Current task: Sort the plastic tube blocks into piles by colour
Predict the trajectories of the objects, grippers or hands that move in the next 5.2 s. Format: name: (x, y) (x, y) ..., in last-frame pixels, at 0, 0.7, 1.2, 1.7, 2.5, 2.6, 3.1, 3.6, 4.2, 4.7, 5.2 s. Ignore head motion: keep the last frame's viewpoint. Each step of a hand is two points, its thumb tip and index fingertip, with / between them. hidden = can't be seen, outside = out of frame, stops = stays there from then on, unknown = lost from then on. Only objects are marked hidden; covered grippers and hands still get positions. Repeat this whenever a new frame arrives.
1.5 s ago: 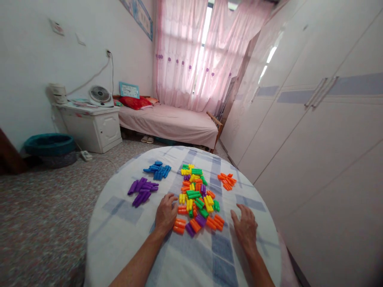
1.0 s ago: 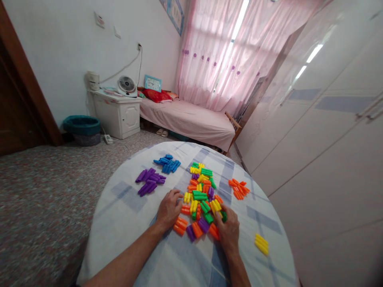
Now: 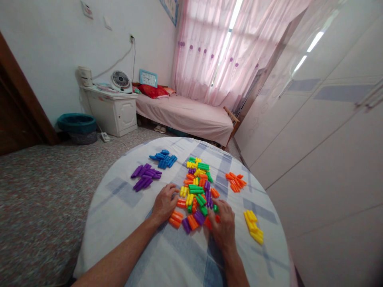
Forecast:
yellow tube block: (190, 200) (188, 202) (189, 206) (248, 217) (240, 213) stops
yellow tube block: (184, 192) (184, 192) (184, 192) (184, 192) (184, 192) (184, 192) (187, 200) (194, 206) (247, 221) (241, 221) (241, 221)
left hand: (176, 195)/(180, 193) (176, 196)/(181, 193) (184, 201)/(186, 197) (181, 198)/(185, 197) (184, 201)/(188, 194) (184, 201)/(189, 197) (185, 201)/(190, 202) (193, 208)/(195, 200) (186, 201)/(189, 199) (183, 201)/(188, 199) (181, 198)/(187, 194)
right hand: (211, 210)/(213, 201) (190, 209)/(191, 197) (190, 210)/(190, 200) (247, 216)/(250, 209) (222, 211)/(221, 204) (222, 212)/(220, 205) (211, 209)/(210, 200) (196, 209)/(194, 203) (245, 215)/(243, 212) (214, 204)/(210, 202) (188, 192)/(191, 192)

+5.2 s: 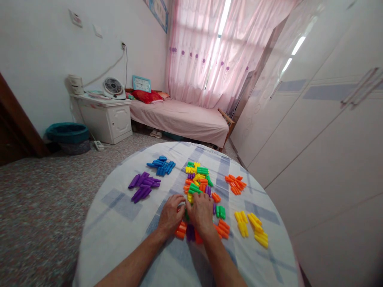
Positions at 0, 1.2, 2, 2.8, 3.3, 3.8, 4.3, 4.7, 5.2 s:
left hand: (182, 206)/(188, 202) (179, 203)/(183, 199) (181, 204)/(184, 201) (181, 205)/(186, 200) (180, 204)/(185, 200) (180, 204)/(185, 201) (180, 204)/(185, 202) (182, 204)/(187, 201) (186, 179)/(187, 178)

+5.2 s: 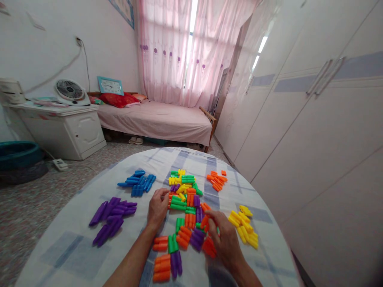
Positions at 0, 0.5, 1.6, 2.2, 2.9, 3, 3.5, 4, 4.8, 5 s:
orange tube block: (205, 209) (207, 208) (216, 184) (224, 192) stops
purple tube block: (175, 188) (175, 188) (175, 188) (175, 188) (175, 188) (175, 188) (175, 188) (174, 188) (184, 187) (194, 193)
purple tube block: (197, 239) (197, 239) (197, 239) (197, 239) (190, 228) (188, 227) (188, 232) stops
orange tube block: (209, 247) (209, 247) (209, 247) (206, 246) (201, 233) (201, 227) (201, 228) (205, 234) stops
green tube block: (212, 225) (212, 225) (212, 225) (210, 219) (207, 214) (207, 210) stops
left hand: (169, 194)/(171, 192) (169, 194)/(173, 193) (169, 194)/(173, 193) (169, 194)/(174, 193) (169, 194)/(173, 194) (169, 194)/(173, 193) (170, 193)/(173, 191) (176, 192)/(176, 186) (182, 182)/(184, 179) (198, 194)/(195, 188)
right hand: (211, 221)/(204, 215) (204, 208)/(204, 202) (217, 175)/(215, 170) (197, 229)/(194, 220) (201, 234)/(205, 210) (199, 228)/(204, 207) (203, 218)/(206, 204) (208, 207)/(208, 200) stops

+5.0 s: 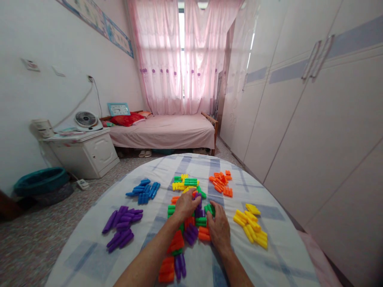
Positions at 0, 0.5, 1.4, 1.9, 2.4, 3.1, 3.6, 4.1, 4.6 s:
purple tube block: (197, 196) (204, 198) (201, 192) (117, 221) (114, 222) hidden hidden hidden hidden
purple tube block: (180, 266) (180, 266) (180, 266) (180, 266) (180, 266) (182, 269) (188, 264) (117, 235) (109, 237)
left hand: (199, 196)/(197, 191) (199, 197)/(198, 192) (201, 197)/(201, 191) (123, 219)/(118, 213) (115, 218)/(118, 212) (172, 264)/(186, 257) (184, 271)/(191, 261) (124, 233)/(121, 223) (115, 230)/(111, 222)
right hand: (210, 211)/(210, 202) (210, 212)/(209, 202) (217, 209)/(221, 200) (214, 209)/(216, 201) stops

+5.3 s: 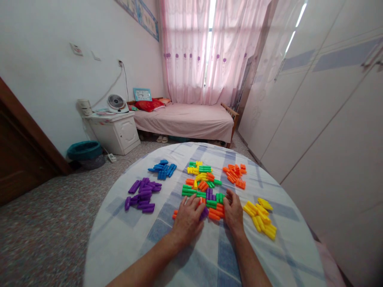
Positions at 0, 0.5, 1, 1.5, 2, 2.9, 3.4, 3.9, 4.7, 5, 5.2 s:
purple tube block: (203, 214) (168, 191) (140, 190) hidden hidden hidden hidden hidden hidden hidden hidden
purple tube block: (211, 195) (211, 195) (211, 195) (211, 195) (214, 192) (131, 185) (136, 186) (130, 189) stops
left hand: (202, 220)/(209, 206) (169, 196)/(170, 185) (142, 190)/(140, 184) (206, 196)/(207, 193) (215, 197)/(212, 187) (129, 184)/(130, 180) (129, 184)/(130, 180) (182, 187)/(186, 184) (185, 194)/(188, 189) stops

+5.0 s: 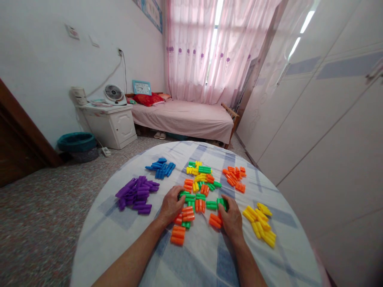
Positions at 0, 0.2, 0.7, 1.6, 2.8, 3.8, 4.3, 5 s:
orange tube block: (215, 222) (216, 221) (214, 221) (214, 219) (239, 177) stops
orange tube block: (200, 206) (200, 206) (200, 206) (200, 206) (200, 206) (239, 178) hidden hidden
right hand: (221, 204)/(221, 196) (223, 203)/(223, 196) (222, 203)/(221, 196) (213, 223)/(209, 214) (210, 196)/(208, 190) (234, 179)/(240, 173) (213, 186)/(213, 179) (216, 178)/(220, 176)

